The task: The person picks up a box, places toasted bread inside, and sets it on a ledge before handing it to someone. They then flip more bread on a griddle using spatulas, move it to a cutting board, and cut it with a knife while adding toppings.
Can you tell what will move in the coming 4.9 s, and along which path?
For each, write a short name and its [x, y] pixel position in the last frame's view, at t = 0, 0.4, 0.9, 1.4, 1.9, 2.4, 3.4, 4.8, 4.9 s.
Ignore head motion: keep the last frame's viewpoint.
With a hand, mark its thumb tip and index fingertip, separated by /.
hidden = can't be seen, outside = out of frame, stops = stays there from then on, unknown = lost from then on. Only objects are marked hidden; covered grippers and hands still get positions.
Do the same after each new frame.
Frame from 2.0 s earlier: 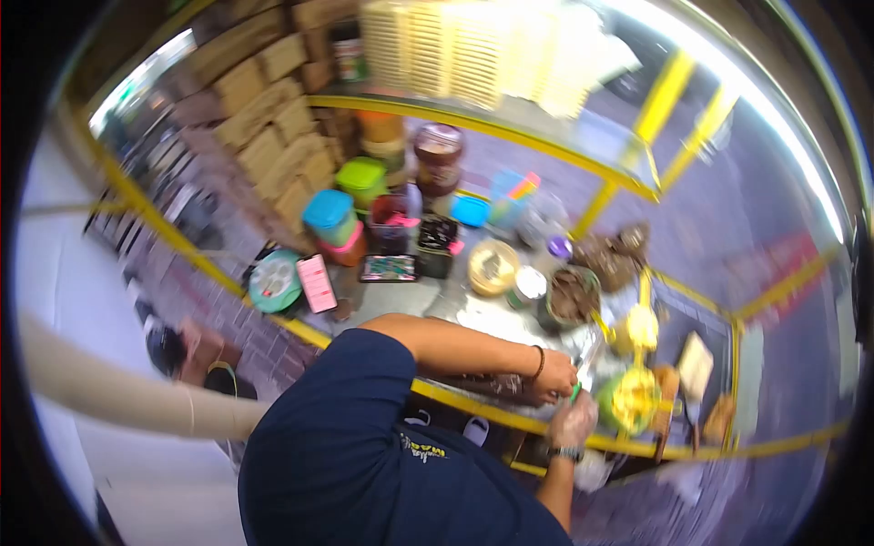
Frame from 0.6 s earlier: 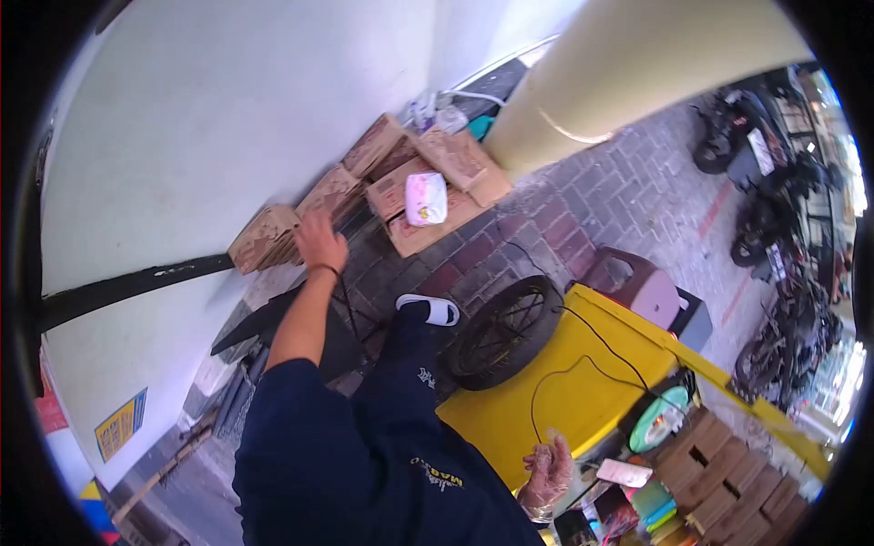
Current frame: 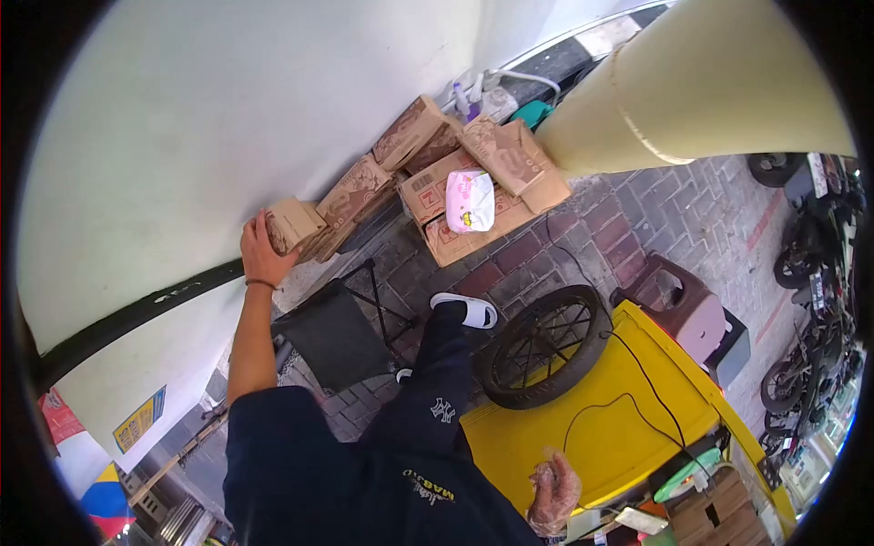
brown cardboard takeaway box: [292, 224] [567, 527] outside outside outside outside outside outside outside
left hand: [294, 247]/[261, 207] outside outside outside outside outside outside outside outside
right hand: [543, 474]/[555, 457] [610, 533]/[585, 475] outside outside outside outside outside outside outside

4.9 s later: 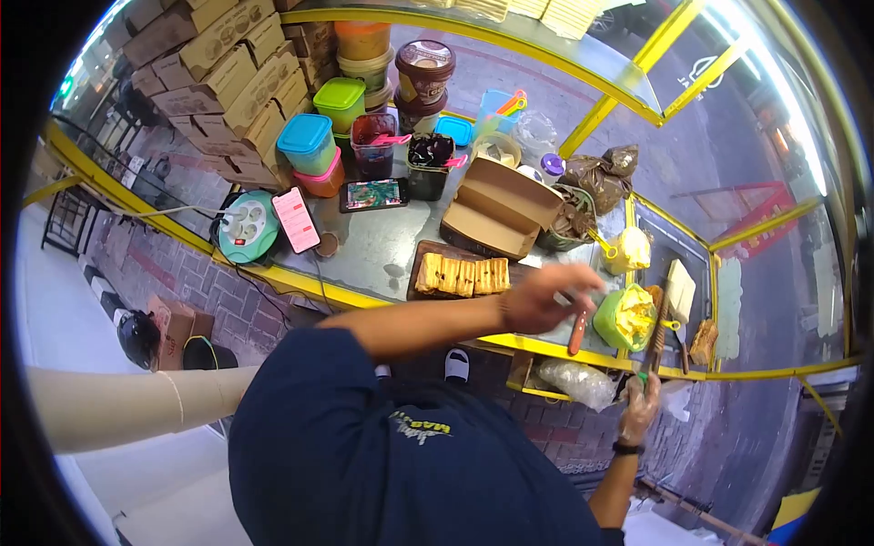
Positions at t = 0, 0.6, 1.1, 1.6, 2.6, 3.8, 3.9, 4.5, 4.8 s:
toast cut into pieces: [463, 276] [463, 276] [463, 276] [471, 261] [506, 221] [497, 217] [492, 216] [489, 223] [489, 223]
green-handled knife: [653, 352] [533, 323] [552, 333] [529, 302] hidden [547, 246] [547, 246] [550, 249] [577, 243]
black-handled knife: [567, 296] [412, 220] [393, 218] [402, 218] [443, 167] [452, 166] [447, 155] [527, 199] [548, 191]
left hand: [586, 307]/[597, 292] [408, 228]/[404, 247] [410, 207]/[406, 223] [409, 195]/[404, 210] [456, 150]/[453, 162] [462, 159]/[453, 167] [468, 145]/[456, 155] [546, 196]/[537, 198] [564, 192]/[553, 196]
right hand: [639, 381]/[645, 371] [553, 350]/[562, 355] [582, 358]/[588, 365] [536, 306]/[539, 306] [551, 241]/[553, 271] [439, 232]/[447, 202] [449, 234]/[456, 205] [581, 264]/[574, 248] [620, 262]/[610, 245]

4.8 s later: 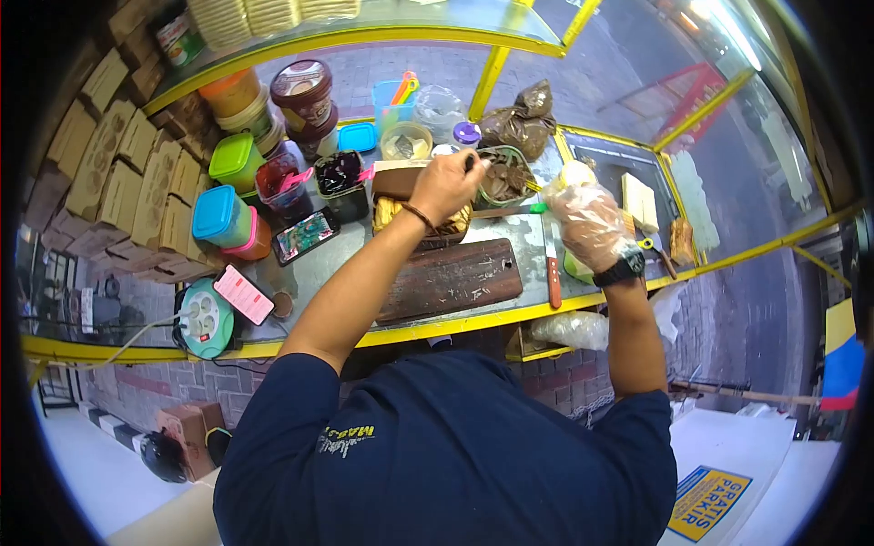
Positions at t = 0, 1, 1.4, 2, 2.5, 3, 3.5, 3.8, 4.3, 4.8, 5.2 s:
brown cardboard takeaway box: [407, 188] [407, 188] [407, 188] [407, 188] [428, 192] [384, 262] [386, 265] [390, 264] [385, 267] [366, 281] [382, 293]
toast cut into pieces: [425, 222] [425, 222] [425, 222] [425, 222] [423, 214] [394, 280] [394, 280] [392, 282] [383, 288] [392, 293] hidden
green-handled knife: [516, 210] [508, 218] [537, 233] [543, 246] [548, 262] stops
black-handled knife: [470, 164] [488, 173] [517, 168] [534, 247] stops
left hand: [484, 164]/[474, 171] [504, 182]/[487, 179] [543, 180]/[529, 175] [515, 266]/[518, 258] [377, 225]/[371, 229] [294, 313]/[271, 300] [257, 325]/[233, 321] [252, 300]/[230, 300] [236, 308]/[216, 314] [364, 266]/[324, 223] [346, 309]/[349, 289]
right hand: [568, 214]/[551, 200] [553, 224]/[551, 214] [593, 246]/[592, 240] [543, 267]/[557, 251] [471, 222]/[475, 226] [452, 279]/[451, 278] [453, 280]/[454, 279] [453, 279]/[455, 278] [448, 283]/[448, 280] [474, 255]/[466, 241] [453, 269]/[454, 275]

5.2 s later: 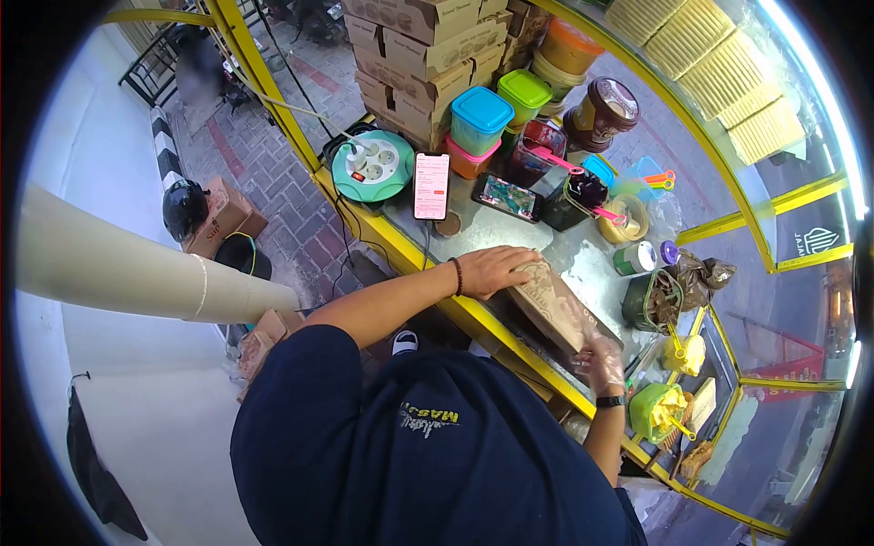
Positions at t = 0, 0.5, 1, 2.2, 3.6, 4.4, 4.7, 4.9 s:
brown cardboard takeaway box: [553, 303] [549, 298] [555, 310] outside outside stops
left hand: [506, 283]/[529, 274] [547, 327]/[584, 294] [527, 273]/[526, 254] [617, 523]/[612, 523] unknown
right hand: [594, 333]/[585, 336] [576, 337]/[574, 334] [564, 343]/[596, 314] outside outside [452, 477]/[449, 470] [444, 502]/[449, 494] [496, 484]/[493, 474]

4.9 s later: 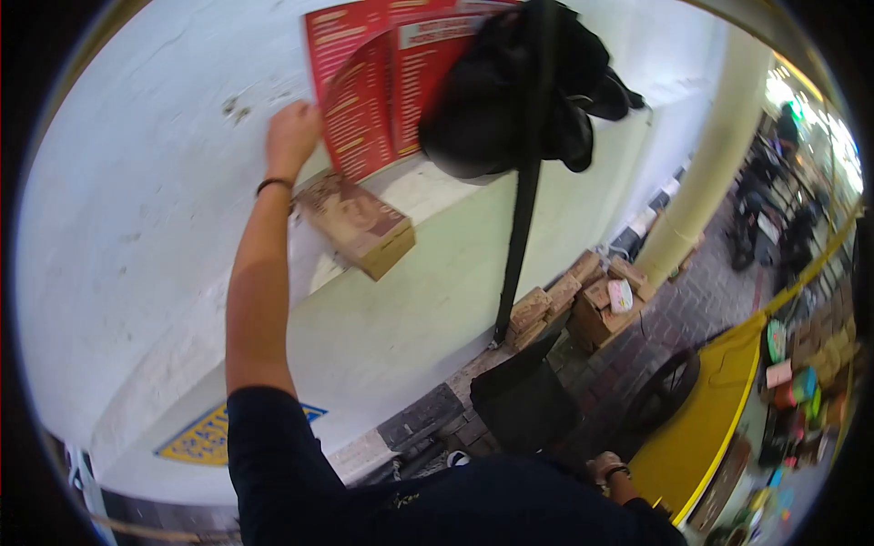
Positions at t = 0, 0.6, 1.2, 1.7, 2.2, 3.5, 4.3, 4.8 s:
left hand: [311, 108]/[311, 110] [590, 379]/[574, 372] [684, 520]/[688, 515] outside outside outside outside outside
right hand: [593, 472]/[597, 469] [643, 431]/[641, 431] outside outside outside outside unknown

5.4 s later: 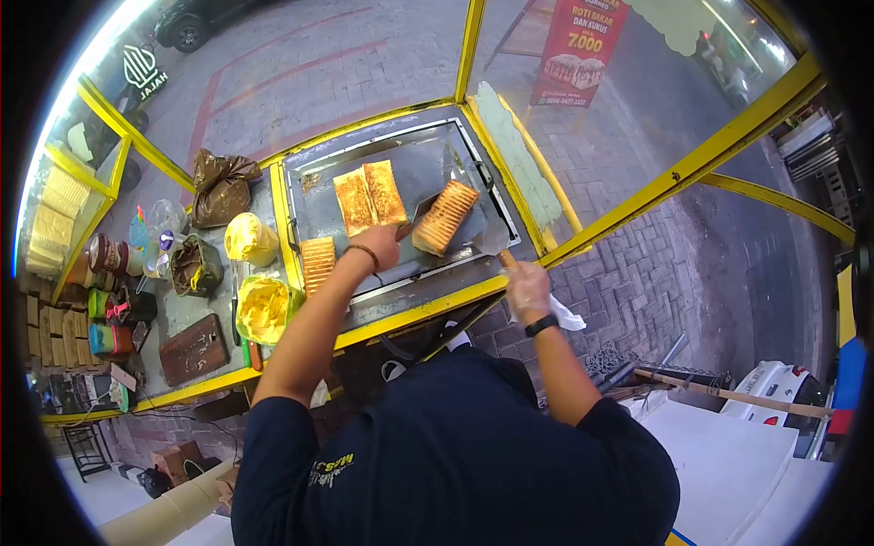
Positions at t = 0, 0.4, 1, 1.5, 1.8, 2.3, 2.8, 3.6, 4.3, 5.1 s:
square-bladed spatula with dark wooden handle: [414, 218] [422, 227] [301, 309] [300, 316] [302, 322] [192, 354] [150, 389] [159, 388] [333, 254] [298, 296]
flared spatula with light wooden handle: [497, 244] [496, 234] [364, 274] [354, 271] [353, 284] [259, 255] [171, 357] [270, 259] [401, 216] [326, 295]
wide double slab of bread: [370, 198] [370, 198] [370, 198] [370, 198] [370, 198] [370, 198] [370, 198] [370, 198] [365, 203] [298, 234]
ridged toasted bread loaf: [318, 263] [318, 263] [318, 263] [318, 281] [321, 285] [230, 255] [170, 352] [181, 349] stops
left hand: [399, 246]/[394, 241] [408, 259]/[401, 256] [317, 350]/[307, 353] [319, 348]/[312, 352] [326, 355]/[316, 357] [220, 376]/[215, 374] [165, 408]/[165, 406] [168, 432]/[175, 428] [350, 283]/[345, 283] [225, 342]/[222, 337]
right hand: [508, 265]/[509, 269] [510, 249]/[520, 255] [391, 271]/[396, 278] [372, 274]/[377, 280] [379, 282]/[384, 291] [269, 257]/[276, 273] [175, 365]/[184, 371] [280, 326]/[290, 319] [408, 267]/[419, 255] [348, 335]/[350, 321]

